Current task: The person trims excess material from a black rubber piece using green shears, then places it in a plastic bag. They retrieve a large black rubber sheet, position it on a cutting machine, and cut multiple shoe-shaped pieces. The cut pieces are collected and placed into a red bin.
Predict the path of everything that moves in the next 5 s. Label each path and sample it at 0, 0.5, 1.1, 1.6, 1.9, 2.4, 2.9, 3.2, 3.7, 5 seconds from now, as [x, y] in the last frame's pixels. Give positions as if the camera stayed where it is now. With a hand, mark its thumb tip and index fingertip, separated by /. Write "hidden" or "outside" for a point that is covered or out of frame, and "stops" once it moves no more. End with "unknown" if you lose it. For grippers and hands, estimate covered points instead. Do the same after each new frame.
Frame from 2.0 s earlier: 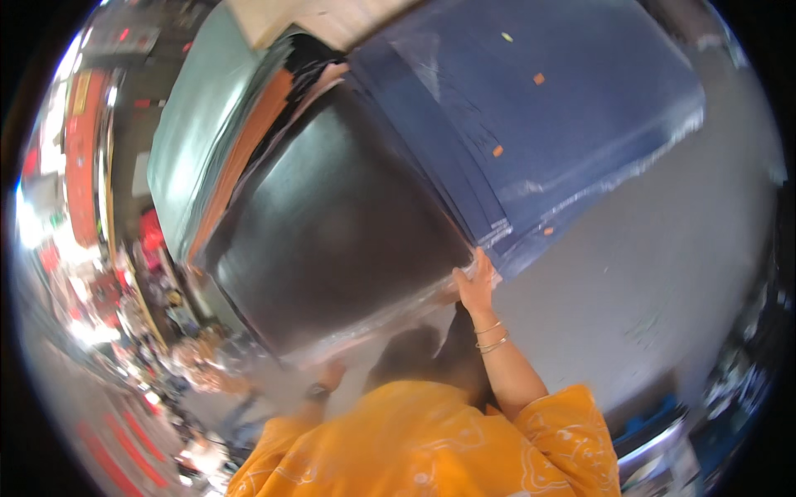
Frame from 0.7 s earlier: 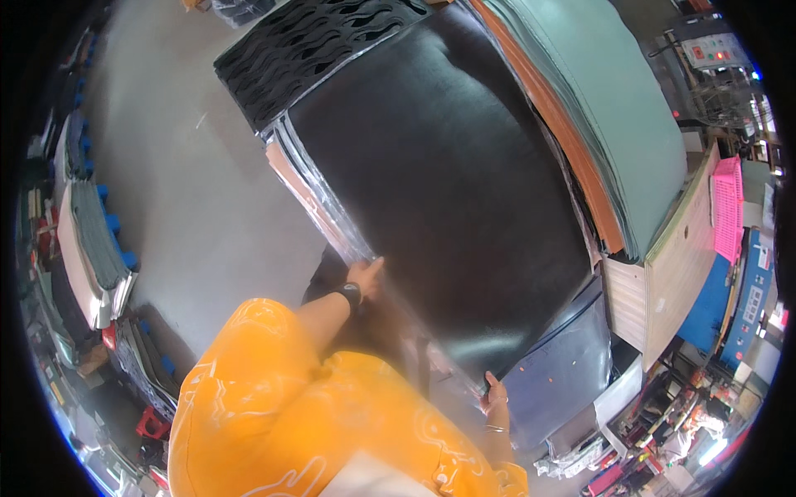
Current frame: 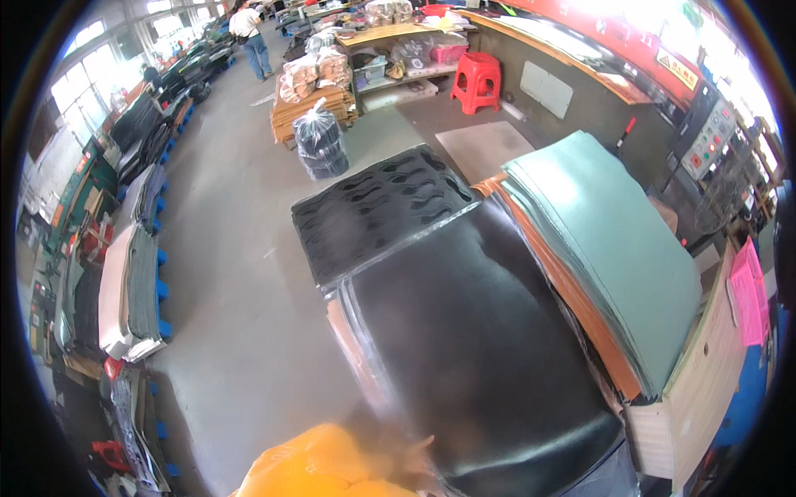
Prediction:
stack of black rubber sheets: [479, 348] [472, 356] [487, 387] [487, 386] [484, 371] [516, 412] outside [652, 467] [665, 280] [622, 301]
left hand: [435, 444]/[444, 456] [440, 455]/[440, 460] [397, 436]/[393, 439] [370, 435]/[364, 442] [335, 385]/[343, 401] [360, 383]/[379, 398] [446, 374]/[455, 395] [448, 369]/[449, 372] [665, 240]/[670, 219] [627, 230]/[626, 212]
right hand: outside/[515, 496] outside outside outside outside outside outside [603, 468]/[602, 452] [648, 332]/[668, 331] [685, 359]/[693, 371]

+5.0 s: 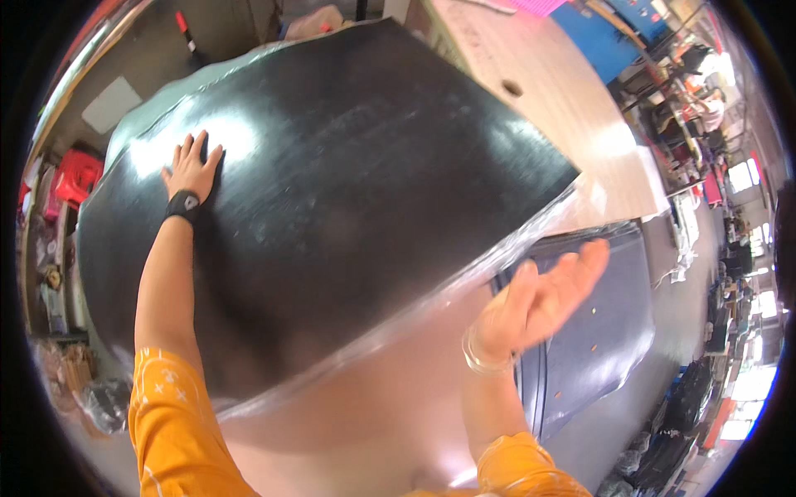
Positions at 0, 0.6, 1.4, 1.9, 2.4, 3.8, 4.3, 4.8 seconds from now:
stack of black rubber sheets: [323, 205] [231, 240] [193, 224] [205, 204] [239, 176] [231, 150] stops
left hand: [221, 150]/[201, 132] [188, 427]/[188, 410] [83, 351]/[88, 333] [146, 300]/[111, 292] [179, 259]/[159, 232] unknown
right hand: [508, 247]/[551, 224] [324, 282]/[332, 226] [276, 346]/[240, 320] [248, 301]/[230, 258] [297, 239]/[309, 201] outside outside [197, 478]/[199, 479]

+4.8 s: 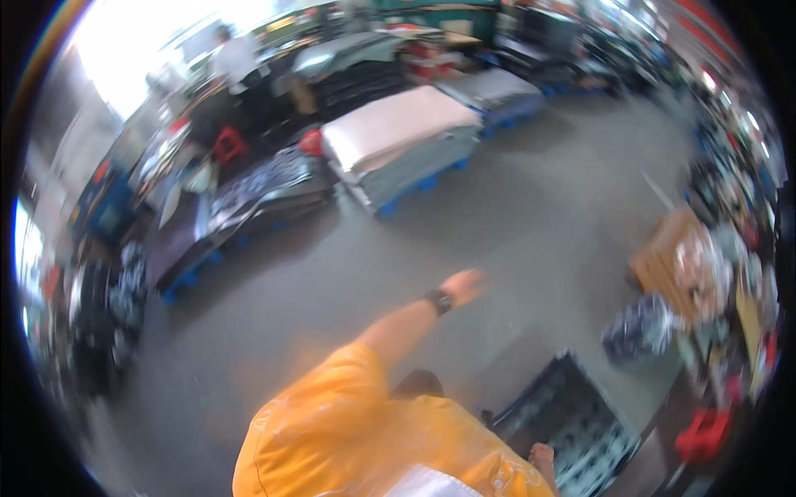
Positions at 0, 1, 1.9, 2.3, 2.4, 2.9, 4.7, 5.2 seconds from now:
left hand: [478, 299]/[482, 288] [528, 177]/[525, 174] [559, 217]/[556, 218] [676, 247]/[675, 250] [699, 267]/[699, 273] unknown
right hand: [533, 449]/[531, 449] [583, 278]/[582, 281] [626, 329]/[625, 330] [619, 313]/[614, 317] [624, 318]/[619, 322] [654, 411]/[649, 415] [666, 483]/[663, 484] [676, 494]/[672, 493]

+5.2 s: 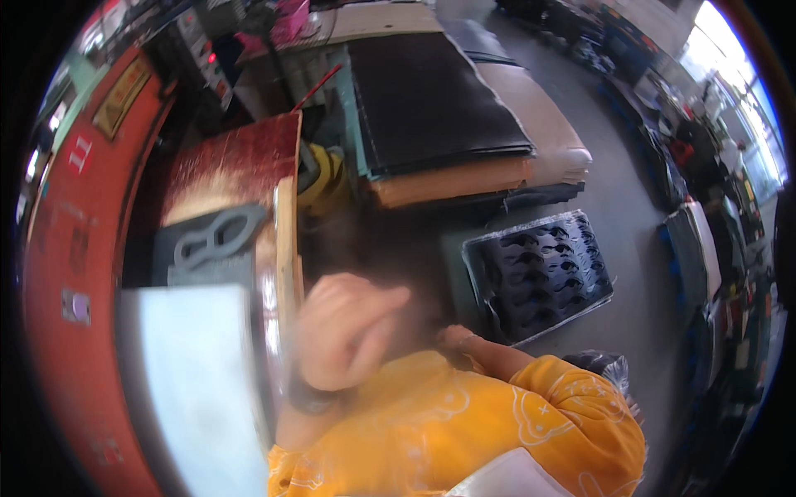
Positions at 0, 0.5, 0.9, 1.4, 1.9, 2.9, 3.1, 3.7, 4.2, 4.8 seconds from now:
single black rubber sheet: hidden hidden [425, 119] [425, 119] [422, 126] [425, 113] [429, 109] [439, 103] [486, 115] [572, 168]
left hand: [383, 312]/[394, 293] [403, 167]/[401, 153] [374, 164]/[365, 162] [370, 106]/[357, 105] [356, 99]/[350, 103] [368, 79]/[362, 83] [375, 80]/[372, 84] [372, 78]/[373, 65] [415, 93]/[427, 90] [555, 125]/[580, 109]
right hand: [440, 344]/[442, 343] [460, 257]/[462, 258] [469, 170]/[466, 168] [463, 144]/[463, 148] [453, 139]/[452, 142] [426, 82]/[425, 81] [387, 56]/[395, 59] [402, 72]/[401, 84] [455, 77]/[451, 98] [597, 144]/[587, 149]

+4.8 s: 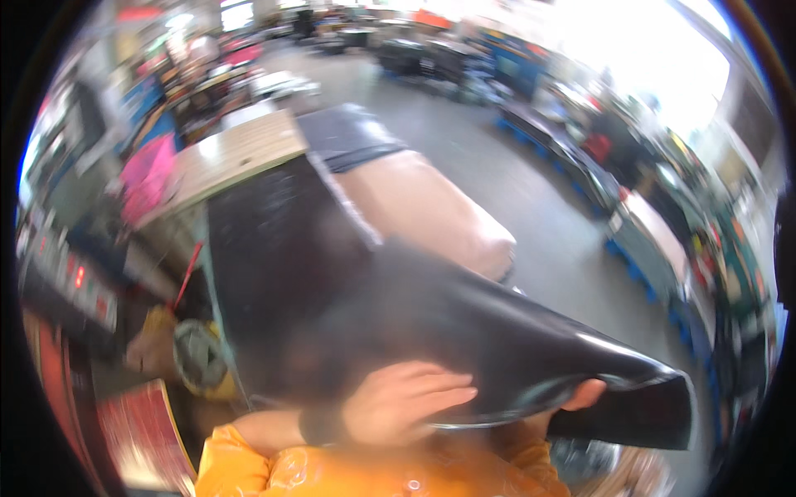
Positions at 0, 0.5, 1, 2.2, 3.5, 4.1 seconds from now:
single black rubber sheet: [485, 342] [502, 186] hidden hidden hidden hidden
left hand: [425, 415]/[463, 388] [377, 451]/[352, 418] unknown
right hand: [513, 333]/[498, 340] [557, 69]/[527, 73] unknown

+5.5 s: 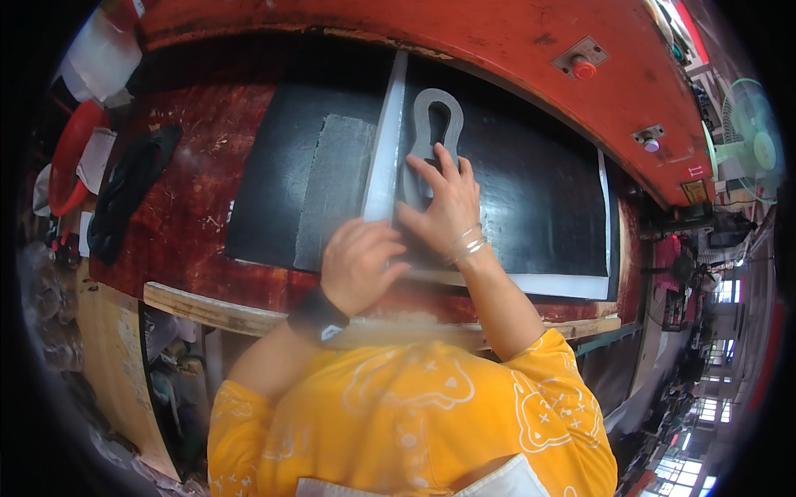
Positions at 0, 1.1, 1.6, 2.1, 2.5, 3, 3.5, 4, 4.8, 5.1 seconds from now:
sole-shaped metal cutting die: [433, 143] [478, 84] [478, 84] [478, 84] [438, 114] [498, 149] [485, 143] [498, 109] [498, 109] [491, 127]
red sliding press table with wooden edge and white cutting board: [398, 292] [456, 185] [461, 148] [458, 155] [459, 222] [459, 222] [459, 222] [474, 175] [478, 173] [475, 216]
left hand: [399, 266]/[398, 252] [419, 200]/[415, 196] [430, 163]/[427, 160] [429, 171]/[424, 174] [430, 182]/[391, 126] [422, 248]/[409, 196] [419, 221]/[406, 173] [463, 202]/[463, 194] [458, 194]/[456, 188] [460, 234]/[455, 232]
right hand: [407, 206]/[415, 160] [651, 135]/[665, 155] [525, 185]/[525, 169] [509, 208]/[510, 191] [398, 160]/[421, 102] [466, 216]/[472, 168] [469, 190]/[488, 139] [642, 134]/[659, 151] [507, 223]/[508, 199] [488, 153]/[506, 118]

